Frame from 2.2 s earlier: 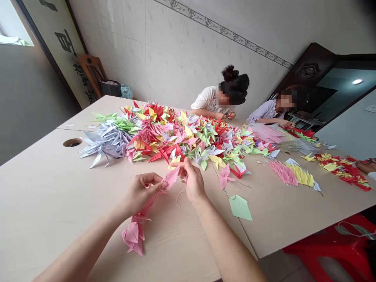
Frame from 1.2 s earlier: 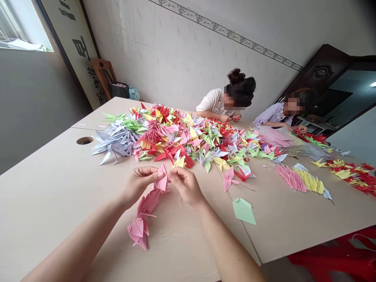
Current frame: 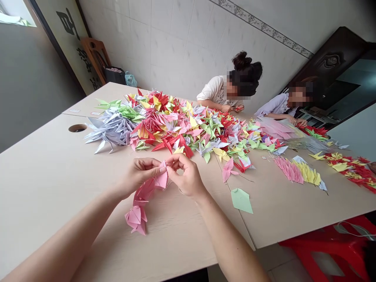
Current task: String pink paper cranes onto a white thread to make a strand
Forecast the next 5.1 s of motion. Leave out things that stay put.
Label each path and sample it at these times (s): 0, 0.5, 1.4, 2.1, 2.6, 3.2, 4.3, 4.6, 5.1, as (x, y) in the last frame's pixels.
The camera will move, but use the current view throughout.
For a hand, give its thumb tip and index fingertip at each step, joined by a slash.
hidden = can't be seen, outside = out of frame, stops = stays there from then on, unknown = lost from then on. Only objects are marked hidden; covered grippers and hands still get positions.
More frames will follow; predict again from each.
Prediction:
left hand: (168, 173)/(166, 173) (168, 176)/(164, 180) (170, 169)/(167, 169) (166, 163)/(161, 165) (163, 159)/(165, 159) (167, 162)/(167, 166) (157, 185)/(154, 182) (159, 184)/(150, 182) (173, 182)/(169, 180)
right hand: (168, 169)/(166, 165) (168, 175)/(167, 176) (174, 170)/(167, 171) (161, 170)/(166, 173) (166, 165)/(170, 169) (170, 162)/(175, 165) (184, 153)/(185, 154) (184, 152)/(185, 155) (183, 154)/(181, 154)

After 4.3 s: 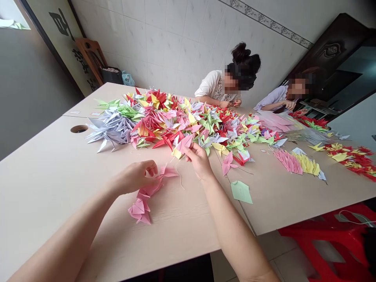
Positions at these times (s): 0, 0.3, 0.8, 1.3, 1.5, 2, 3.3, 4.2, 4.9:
strand of pink paper cranes on white thread: (150, 190) (149, 189) (148, 192) (152, 182) (154, 182) (152, 184) (156, 188) (152, 182) (154, 181)
left hand: (159, 179)/(155, 177) (160, 178)/(152, 176) (174, 175)/(170, 174) (166, 167)/(160, 169) (164, 165)/(159, 168) (167, 166)/(167, 170) (163, 164)/(171, 174) (166, 160)/(159, 151) (168, 162)/(161, 154)
right hand: (184, 147)/(184, 149) (184, 146)/(184, 149) (183, 147)/(181, 148) (191, 143)/(191, 145) (192, 142)/(193, 147) (188, 144)/(189, 148) (175, 156)/(176, 155) (177, 150)/(177, 154) (177, 152)/(180, 159)

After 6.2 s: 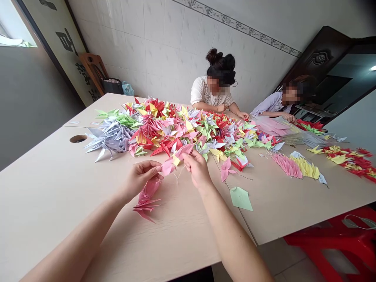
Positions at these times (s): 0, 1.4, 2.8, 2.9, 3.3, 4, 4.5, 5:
strand of pink paper cranes on white thread: (151, 188) (148, 198) (147, 198) stops
left hand: (164, 167)/(163, 170) (165, 173)/(163, 179) (165, 176)/(164, 180) (166, 177)/(163, 182) (165, 175)/(161, 182) (165, 171)/(165, 174) (164, 168)/(165, 171) (164, 166)/(164, 169)
right hand: (182, 154)/(183, 155) (172, 164)/(169, 164) (166, 170)/(164, 169) (166, 170)/(165, 170) (165, 172)/(166, 172) (168, 170)/(167, 170) (167, 172)/(168, 173) (165, 168)/(166, 169)

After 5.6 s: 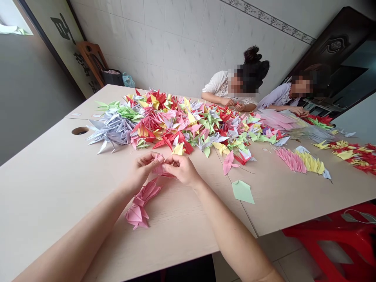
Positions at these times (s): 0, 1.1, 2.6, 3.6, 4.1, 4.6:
left hand: (165, 158)/(163, 161) (166, 166)/(162, 150) (161, 158)/(157, 166) (162, 161)/(159, 168) stops
right hand: (163, 164)/(165, 167) (183, 151)/(183, 151) (192, 147)/(190, 147) (179, 154)/(171, 146) (171, 165)/(166, 145) (171, 166)/(164, 147)

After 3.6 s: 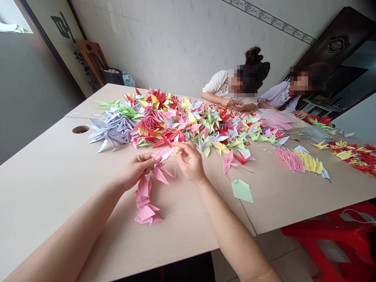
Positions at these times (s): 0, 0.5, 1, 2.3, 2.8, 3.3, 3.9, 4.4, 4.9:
strand of pink paper cranes on white thread: (145, 186) (146, 188) (146, 190) (144, 185) (145, 181) (149, 183) (148, 181) (149, 185) (154, 183)
left hand: (162, 160)/(159, 167) (163, 162)/(159, 170) (160, 162)/(158, 169) (162, 160)/(157, 158) (159, 156)/(158, 162) (165, 162)/(165, 160) (164, 159)/(164, 164) (157, 169)/(163, 161) (163, 166)/(163, 172)
right hand: (179, 153)/(171, 145) (171, 164)/(166, 144) (172, 165)/(164, 146) (188, 146)/(186, 147) (189, 145)/(188, 147) (172, 156)/(172, 160) (173, 156)/(171, 151) (176, 153)/(175, 158) (175, 156)/(177, 163)

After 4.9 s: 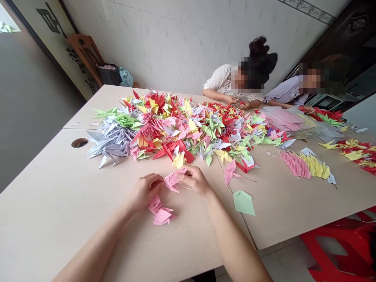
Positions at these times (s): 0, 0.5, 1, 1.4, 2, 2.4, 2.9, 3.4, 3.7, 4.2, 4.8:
strand of pink paper cranes on white thread: (156, 203) (154, 200) (154, 200) (152, 200) (151, 198) (149, 195) (152, 193) (154, 194) (155, 193) (157, 196) (158, 198)
left hand: (164, 182)/(164, 187) (158, 173)/(156, 177) (160, 173)/(159, 178) (159, 177)/(161, 173) (163, 176)/(165, 178) (161, 176)/(163, 177) (162, 175)/(163, 175) (163, 176)/(164, 178) (160, 175)/(158, 181) (166, 177)/(167, 180) (163, 177)/(164, 185)
right hand: (176, 175)/(178, 180) (181, 169)/(182, 173) (182, 166)/(183, 171) (183, 164)/(187, 169) (184, 163)/(184, 167) (182, 164)/(183, 168) (177, 168)/(174, 171) (173, 172)/(170, 171) (188, 163)/(170, 165) (170, 172)/(169, 175) (162, 191)/(163, 172)

